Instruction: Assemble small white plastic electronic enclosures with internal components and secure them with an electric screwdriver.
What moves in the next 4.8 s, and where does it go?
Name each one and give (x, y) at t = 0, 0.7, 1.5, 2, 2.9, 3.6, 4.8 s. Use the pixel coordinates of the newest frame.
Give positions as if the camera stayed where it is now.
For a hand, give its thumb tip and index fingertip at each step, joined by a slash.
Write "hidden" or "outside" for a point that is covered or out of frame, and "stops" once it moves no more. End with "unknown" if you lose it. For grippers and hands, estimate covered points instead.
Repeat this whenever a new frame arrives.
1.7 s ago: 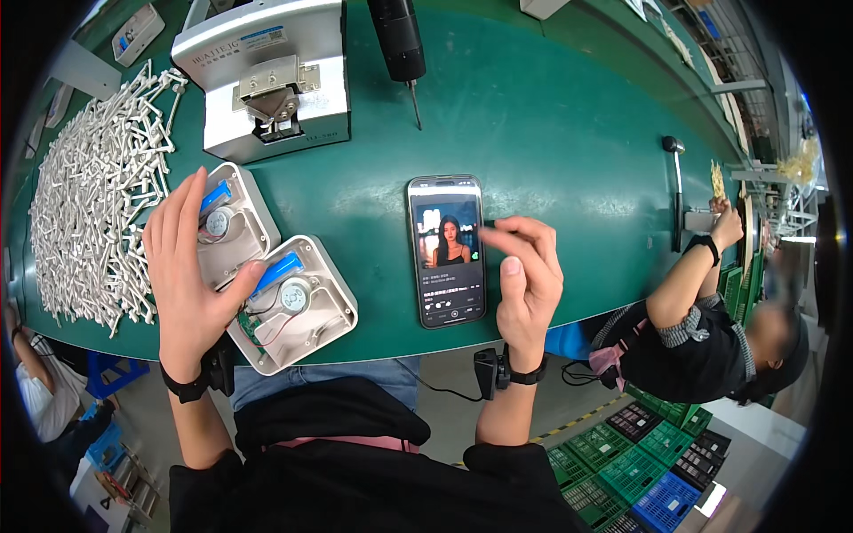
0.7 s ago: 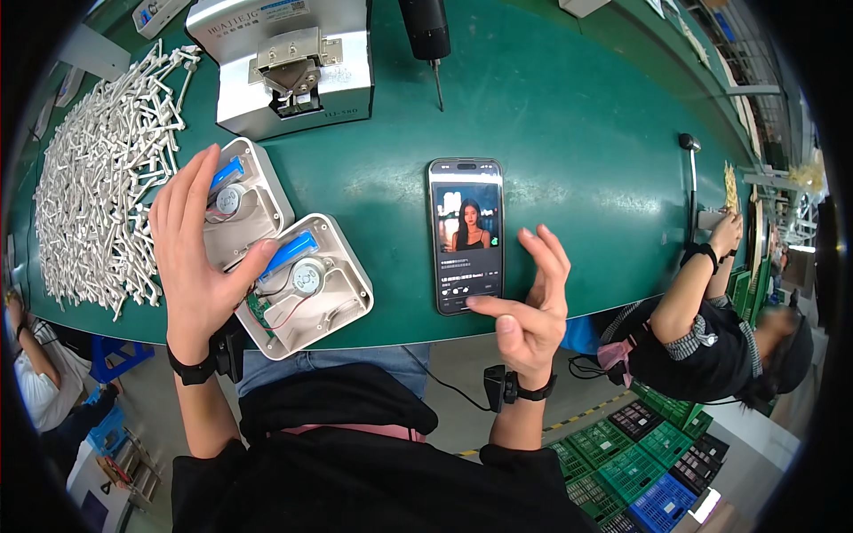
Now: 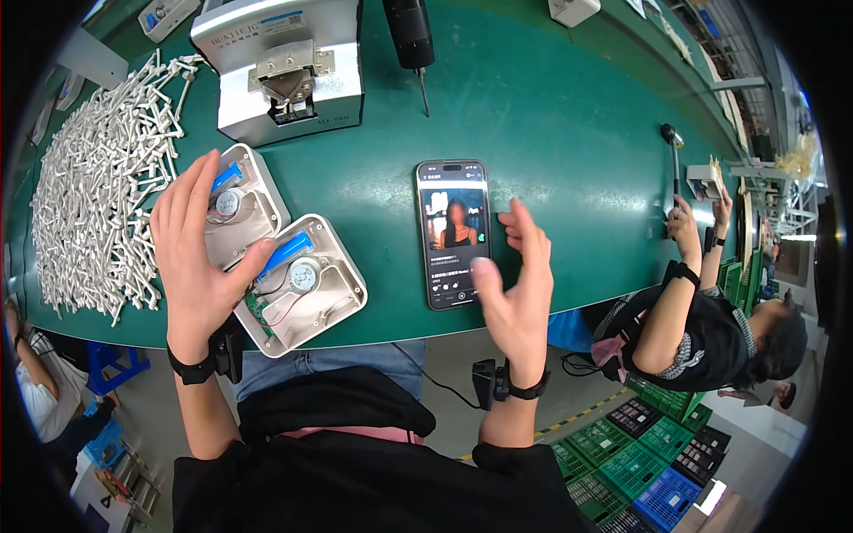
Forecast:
smartphone: (454, 235) (460, 217) (450, 213) (454, 211) (457, 228) (487, 155) (499, 140)
white enclosure with blue battery: (300, 285) (300, 285) (300, 285) (300, 285) (300, 285) (300, 285) (321, 279)
white enclosure with blue battery: (240, 205) (240, 205) (240, 205) (240, 205) (240, 205) (249, 191) (81, 155)
left hand: (262, 239)/(218, 154) (270, 236)/(222, 153) (271, 233)/(220, 154) (275, 231)/(223, 153) (266, 243)/(219, 157) (270, 216)/(224, 146) (188, 50)/outside
right hand: (475, 258)/(499, 210) (443, 224)/(499, 168) (436, 219)/(490, 155) (438, 221)/(496, 154) (432, 267)/(495, 210) (468, 196)/(541, 149) (333, 323)/(322, 228)

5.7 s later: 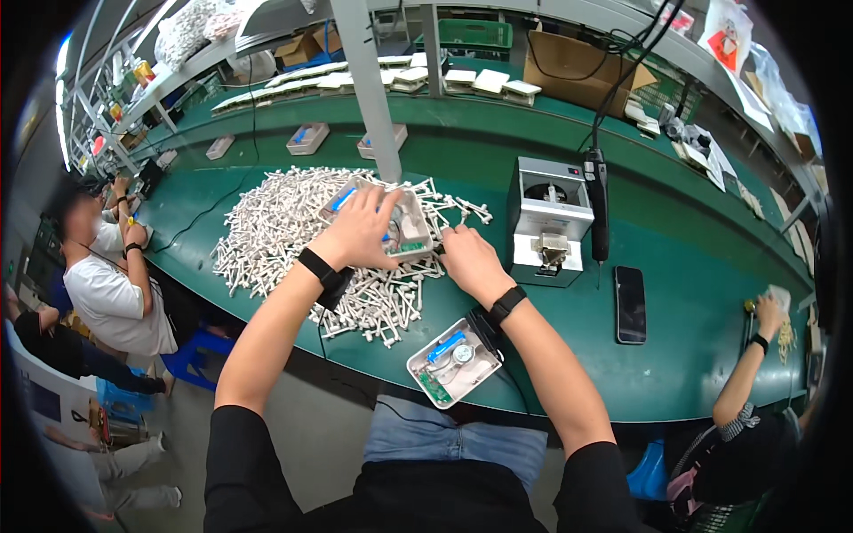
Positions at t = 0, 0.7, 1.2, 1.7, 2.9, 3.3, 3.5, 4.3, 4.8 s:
smartphone: (629, 305) (629, 305) (629, 305) (629, 305) (629, 305) (629, 305) (622, 298) (605, 251) (605, 251)
black electric screwdriver: (597, 204) (597, 204) (597, 204) (597, 204) (597, 204) (597, 204) (597, 204) (633, 216) (598, 210)
white enclosure with blue battery: (454, 362) (455, 365) (427, 346) (455, 364) (455, 354) (513, 344) (507, 351) (514, 352) (513, 355)
white enclosure with blue battery: (404, 224) (400, 244) stops
small white plastic arm: hidden (458, 281) (498, 337) (499, 386) (482, 387) hidden hidden hidden hidden
left hand: (388, 260)/(397, 188) (465, 395)/(449, 321) (394, 323)/(448, 302) (456, 393)/(471, 312) (451, 365)/(479, 305) (511, 378)/(530, 297) (506, 384)/(522, 311) (498, 380)/(480, 311) (497, 379)/(479, 311)
right hand: (451, 253)/(450, 245) (462, 282)/(462, 278) (499, 337)/(500, 325) (508, 370)/(501, 385) (499, 368)/(500, 391) (639, 258)/(665, 244) (601, 316)/(649, 286) (629, 186)/(630, 192) (612, 173)/(610, 166)

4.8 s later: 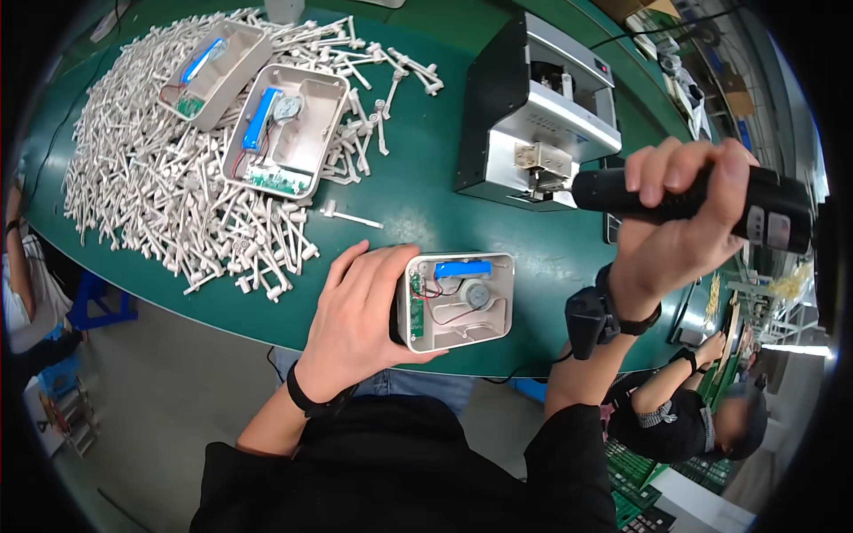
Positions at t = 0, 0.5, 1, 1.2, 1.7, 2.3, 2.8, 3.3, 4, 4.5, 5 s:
black electric screwdriver: (693, 200) (595, 339) (578, 312) (586, 277) (661, 140) (634, 110) (630, 122) stops
white enclosure with blue battery: (456, 301) (457, 304) (453, 305) (455, 309) outside outside outside stops
white enclosure with blue battery: outside outside outside outside outside outside outside hidden (440, 336) (421, 319) (471, 303)
left hand: (435, 339)/(416, 248) (436, 341)/(419, 251) (435, 336)/(425, 246) (427, 337)/(434, 245) outside outside (476, 5)/outside outside (424, 412)/(412, 201) (426, 422)/(386, 190) (443, 357)/(492, 236)
right hand: (733, 161)/(718, 135) (600, 406)/(615, 287) (558, 316)/(556, 249) (551, 295)/(552, 229) (677, 111)/(666, 111) (640, 99)/(651, 85) (411, 96)/(430, 65) (394, 124)/(394, 118) (446, 320)/(436, 335) (453, 315)/(441, 338) (663, 153)/(670, 147)

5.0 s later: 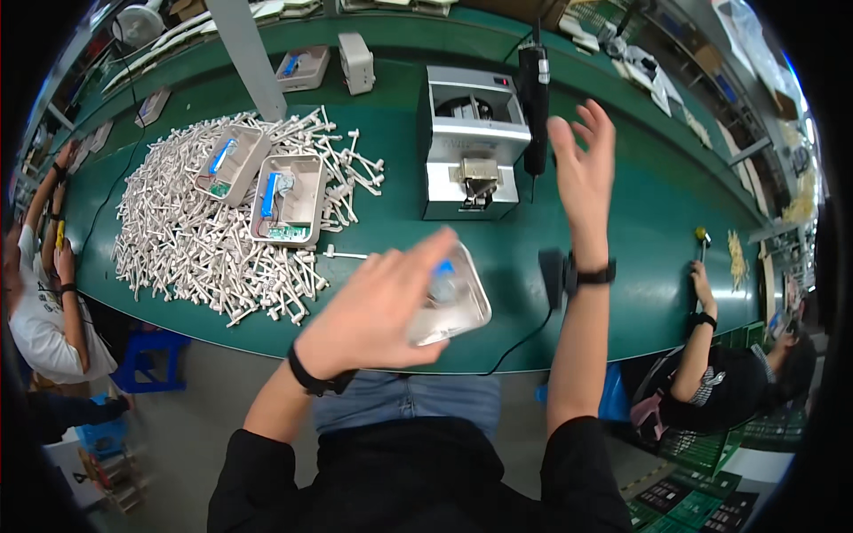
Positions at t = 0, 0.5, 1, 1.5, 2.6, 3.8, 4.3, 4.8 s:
black electric screwdriver: (534, 107) (602, 139) (527, 182) (415, 250) (605, 134) (531, 105) stops
white enclosure with blue battery: (287, 200) (287, 200) (287, 200) (287, 200) (287, 200) (293, 188) (257, 249) (333, 300)
white enclosure with blue battery: (440, 296) (432, 311) (427, 308) (425, 312) (416, 304) (685, 241) (727, 261) (727, 261)
small white plastic arm: (346, 255) (346, 255) (346, 255) (346, 255) (346, 255) (346, 255) (334, 251) (408, 297)
left hand: (433, 349)/(441, 238) (431, 358)/(392, 262) (435, 351)/(399, 266) (438, 353)/(402, 270) (437, 345)/(385, 246) (309, 211)/(262, 163) (212, 285)/(260, 200) (327, 357)/(328, 269)
right hand: (568, 122)/(581, 115) (565, 110)/(582, 92) (544, 155)/(579, 129) (428, 273)/(462, 231) (647, 129)/(616, 100) (677, 247)/(694, 252) (353, 266)/(351, 248) (412, 305)/(411, 300)

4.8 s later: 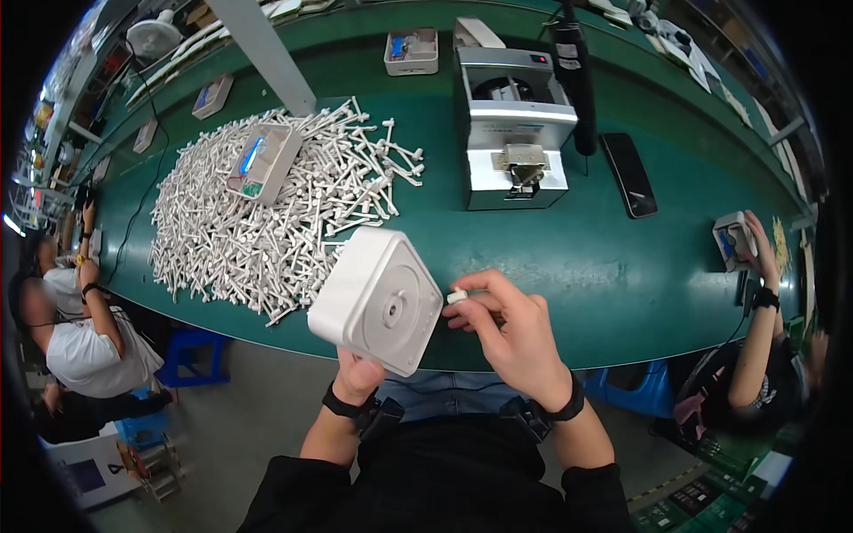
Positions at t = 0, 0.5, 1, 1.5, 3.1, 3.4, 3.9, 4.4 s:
black electric screwdriver: (576, 85) (576, 85) (576, 85) (705, 135) (581, 233) (637, 93) (579, 96) (579, 96)
white enclosure with blue battery: (376, 300) (418, 315) (403, 273) (469, 317) (473, 314) (467, 297) (485, 198) (722, 236)
small white plastic arm: (456, 297) (464, 342) (437, 296) hidden hidden hidden hidden hidden
left hand: (370, 362)/(371, 266) (420, 403)/(404, 249) (392, 320)/(401, 242) (468, 359)/(437, 250) (466, 351)/(443, 246) (460, 339)/(437, 238) (509, 252)/(512, 198) (446, 44)/(431, 62)
right hand: (460, 305)/(459, 299) (473, 309)/(475, 321) (522, 215)/(528, 218) (653, 95)/(660, 76) (526, 267)/(531, 198) (645, 79)/(636, 60) (562, 231)/(585, 138) (719, 241)/(729, 240)

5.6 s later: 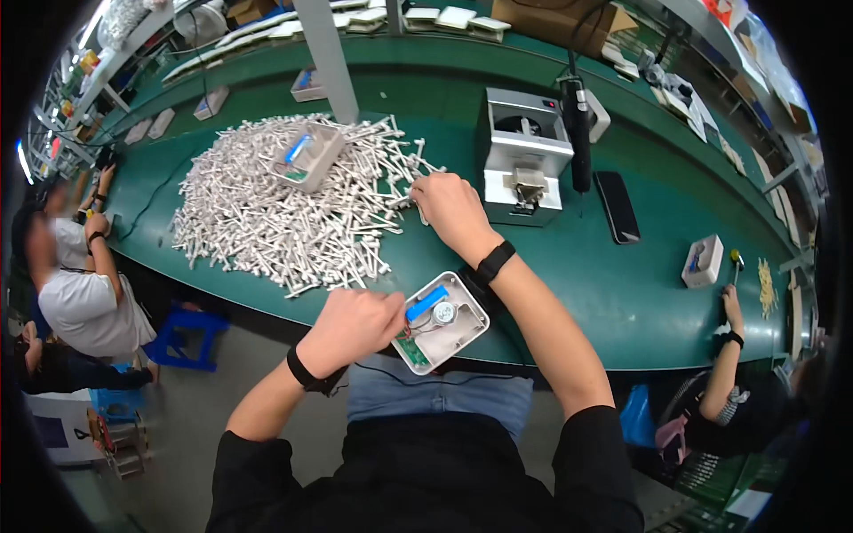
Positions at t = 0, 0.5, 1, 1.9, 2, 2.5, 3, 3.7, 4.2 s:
white enclosure with blue battery: (439, 322) (448, 317) (393, 291) (439, 286) (440, 287) (456, 307) (448, 305) (497, 320) (494, 319)
small white plastic arm: hidden hidden (487, 263) (477, 320) (474, 322) (476, 339) (476, 331) hidden hidden
left hand: (396, 315)/(387, 315) (452, 350)/(449, 294) (373, 316)/(394, 266) (417, 315)/(424, 269) (417, 322)/(425, 273) (443, 360)/(441, 289) (430, 356)/(438, 291) (484, 356)/(507, 292) (482, 355)/(468, 272)
right hand: (417, 201)/(425, 201) (436, 226)/(435, 217) (482, 274)/(477, 252) (478, 312)/(482, 302) (480, 315)/(483, 305) (488, 320)/(489, 324) (486, 315)/(486, 326) (567, 126)/(577, 113) (575, 127)/(587, 111)

